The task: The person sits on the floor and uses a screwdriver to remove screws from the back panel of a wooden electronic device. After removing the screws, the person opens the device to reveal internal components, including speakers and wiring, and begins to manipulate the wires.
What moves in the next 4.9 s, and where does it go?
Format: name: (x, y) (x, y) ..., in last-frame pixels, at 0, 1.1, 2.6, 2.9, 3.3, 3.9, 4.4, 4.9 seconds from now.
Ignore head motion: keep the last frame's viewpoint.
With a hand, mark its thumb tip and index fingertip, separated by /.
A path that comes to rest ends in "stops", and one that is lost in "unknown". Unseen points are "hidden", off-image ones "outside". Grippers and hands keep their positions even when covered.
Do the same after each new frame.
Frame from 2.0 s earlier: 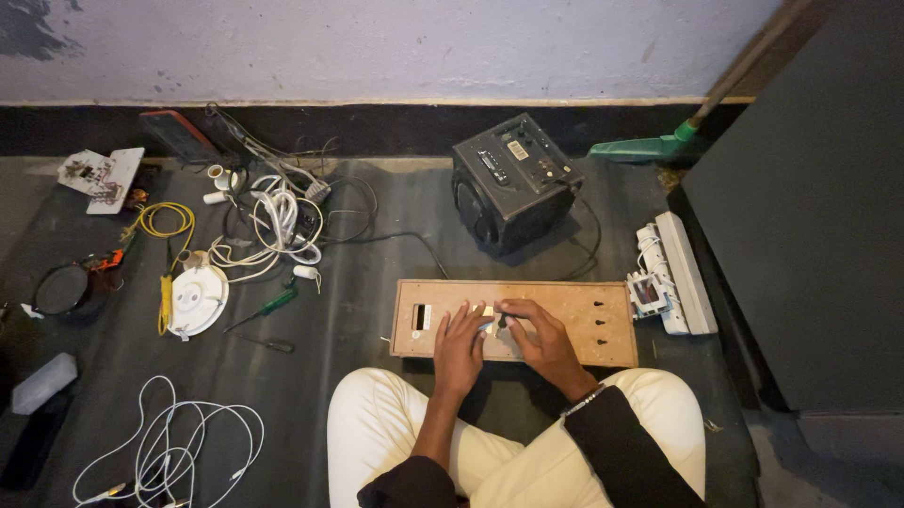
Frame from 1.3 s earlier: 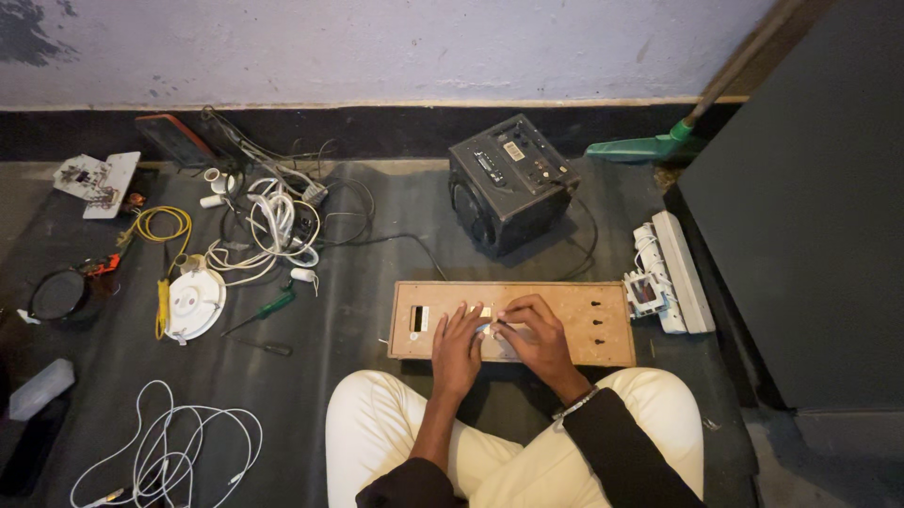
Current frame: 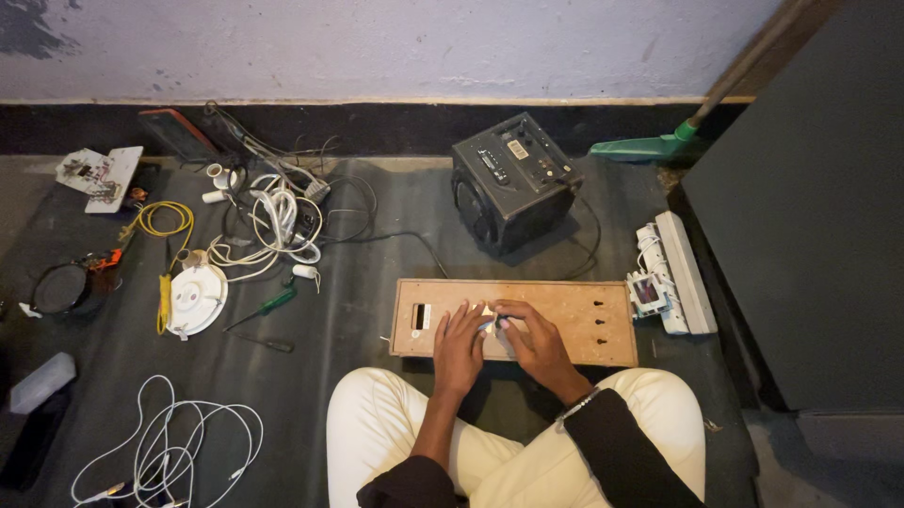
small green-handled screwdriver: (500, 323) hidden (493, 402) stops
left hand: (482, 333)/(489, 316) (437, 322)/(418, 305) (375, 298)/(366, 295) (347, 332)/(364, 309) (378, 330)/(377, 326) (431, 306)/(424, 303) (415, 299)/(427, 298) (414, 314)/(411, 299)
right hand: (505, 326)/(502, 310) (491, 389)/(489, 374) (521, 368)/(532, 277) (528, 366)/(520, 285) (524, 364)/(516, 289) (523, 334)/(521, 307) (512, 339)/(504, 331) (533, 324)/(531, 320)

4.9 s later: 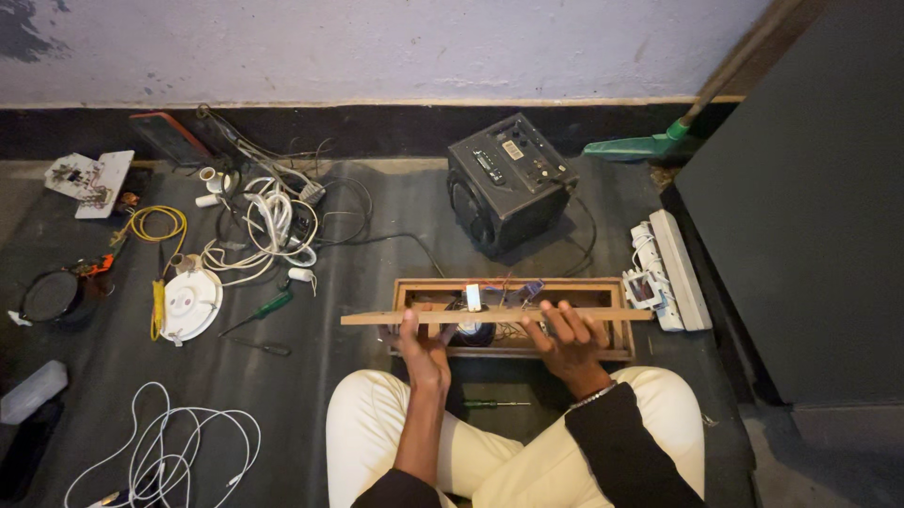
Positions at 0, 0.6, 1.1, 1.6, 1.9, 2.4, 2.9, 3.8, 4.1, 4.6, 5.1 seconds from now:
wooden back panel with transformer: (497, 316) (485, 313) (473, 301) (472, 295) (473, 282) (479, 287) (479, 290) (451, 253) (451, 240) (431, 253) (430, 286)
left hand: (409, 316)/(406, 301) (392, 322)/(385, 302) (446, 313)/(439, 298) (438, 314)/(416, 293) (437, 315)/(418, 289) (446, 313)/(433, 293) (466, 320)/(449, 302) (442, 307)/(456, 293) (442, 307)/(452, 285) (412, 303)/(427, 281) (407, 325)/(412, 296)
right hand: (528, 324)/(526, 320) (533, 326)/(541, 316) (515, 318)/(537, 306) (521, 319)/(521, 291) (529, 318)/(529, 298) (537, 320)/(543, 306) (510, 345)/(517, 309) (462, 321)/(471, 291) (459, 318)/(466, 289) (428, 328)/(435, 294) (466, 352)/(481, 317)

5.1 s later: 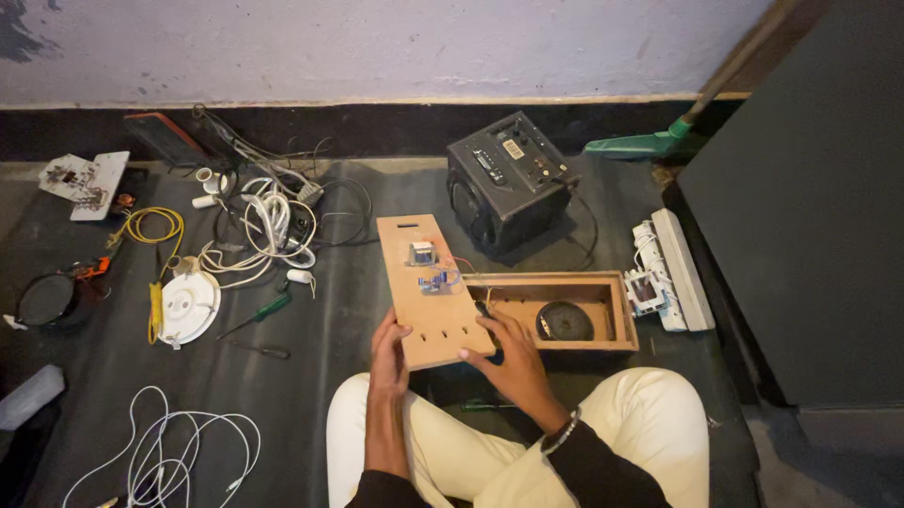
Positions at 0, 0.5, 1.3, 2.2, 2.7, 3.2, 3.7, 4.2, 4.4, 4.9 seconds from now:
wooden back panel with transformer: (431, 289) (439, 287) (441, 285) (413, 278) stops
small dark circuit module with wires: hidden hidden hidden (511, 323) (516, 324) (521, 315) (540, 323) (504, 326) (502, 323) (495, 325)
left hand: (407, 329)/(412, 298) (408, 329)/(414, 302) (445, 336)/(431, 328) (392, 323)/(385, 327) (455, 326)/(451, 315) (499, 356)/(505, 346) (496, 333)/(497, 310) (505, 342)/(499, 301) (496, 335)/(482, 294) (496, 335)/(491, 317)
right hand: (467, 356)/(482, 320) (479, 343)/(483, 321) (487, 336)/(490, 313) (499, 339)/(516, 296) (509, 331)/(512, 310) (521, 313)/(525, 300) (540, 305)/(554, 298) (507, 348)/(508, 316) (507, 334)/(507, 321) (519, 315)/(510, 312)

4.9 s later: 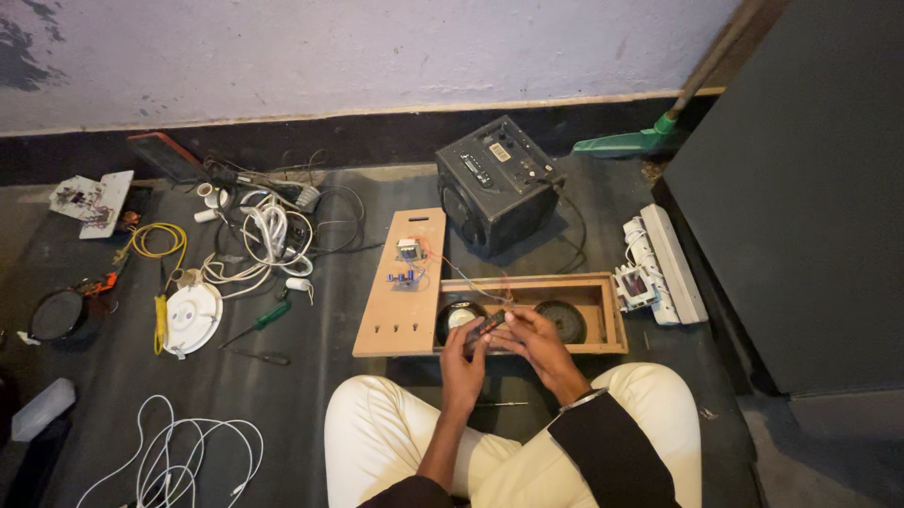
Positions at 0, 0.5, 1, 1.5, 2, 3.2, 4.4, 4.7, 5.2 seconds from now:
right hand: (510, 315)/(501, 313) (506, 336)/(506, 310) (509, 331)/(505, 313) (507, 331)/(504, 317) (505, 333)/(501, 322) stops

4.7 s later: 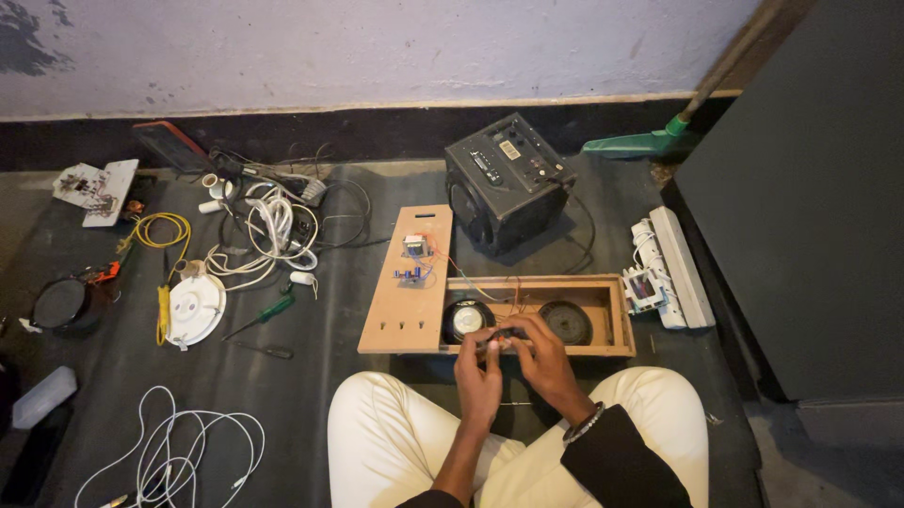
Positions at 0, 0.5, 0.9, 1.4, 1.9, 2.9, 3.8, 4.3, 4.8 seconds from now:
left hand: (496, 342)/(492, 333) (495, 339)/(494, 331) (499, 340)/(496, 324) (498, 342)/(495, 329) (494, 344)/(491, 335) (500, 341)/(493, 331) (485, 333)/(485, 326) (486, 333)/(486, 325) (485, 335)/(480, 317)
right hand: (513, 341)/(505, 325) (510, 339)/(505, 316) (507, 338)/(519, 307) (507, 340)/(504, 314) (506, 340)/(500, 317) stops

